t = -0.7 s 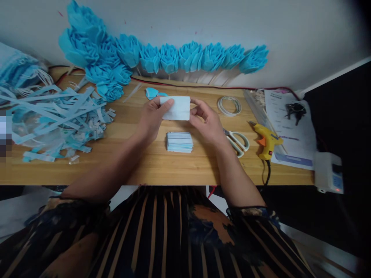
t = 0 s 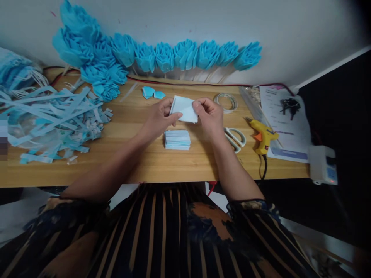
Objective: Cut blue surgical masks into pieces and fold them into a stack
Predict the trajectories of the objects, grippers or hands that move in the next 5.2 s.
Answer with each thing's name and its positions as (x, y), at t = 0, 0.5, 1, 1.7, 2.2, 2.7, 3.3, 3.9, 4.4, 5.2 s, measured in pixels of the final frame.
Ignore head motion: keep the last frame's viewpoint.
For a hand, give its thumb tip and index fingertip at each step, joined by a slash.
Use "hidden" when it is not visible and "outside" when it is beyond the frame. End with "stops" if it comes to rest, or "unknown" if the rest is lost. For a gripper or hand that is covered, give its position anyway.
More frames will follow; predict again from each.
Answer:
folded light blue mask piece: (184, 110) (178, 133) hidden hidden hidden hidden hidden hidden hidden hidden
stack of folded blue mask pieces: (177, 140) (177, 140) (177, 140) (177, 140) (178, 132) (182, 125) (178, 121) (172, 121) (173, 118) (170, 115)
left hand: (182, 115)/(181, 104) (173, 136)/(178, 116) (175, 152)/(181, 144) (173, 162)/(178, 147) (180, 131)/(186, 108) unknown
right hand: (193, 100)/(192, 107) (184, 126)/(186, 132) (180, 133)/(180, 136) (182, 138)/(180, 135) (185, 132)/(180, 115) (185, 132)/(181, 111) (182, 129)/(180, 118) (176, 125)/(182, 125) (178, 114)/(181, 118) (175, 119)/(177, 113)

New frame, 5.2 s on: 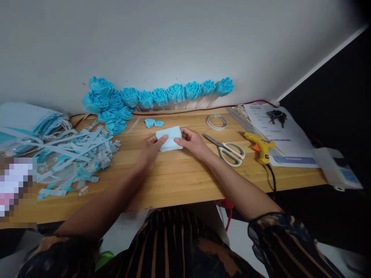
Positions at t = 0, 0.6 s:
left hand: (170, 136)/(169, 137) (178, 147)/(172, 151)
right hand: (173, 141)/(175, 136) (178, 133)/(184, 139)

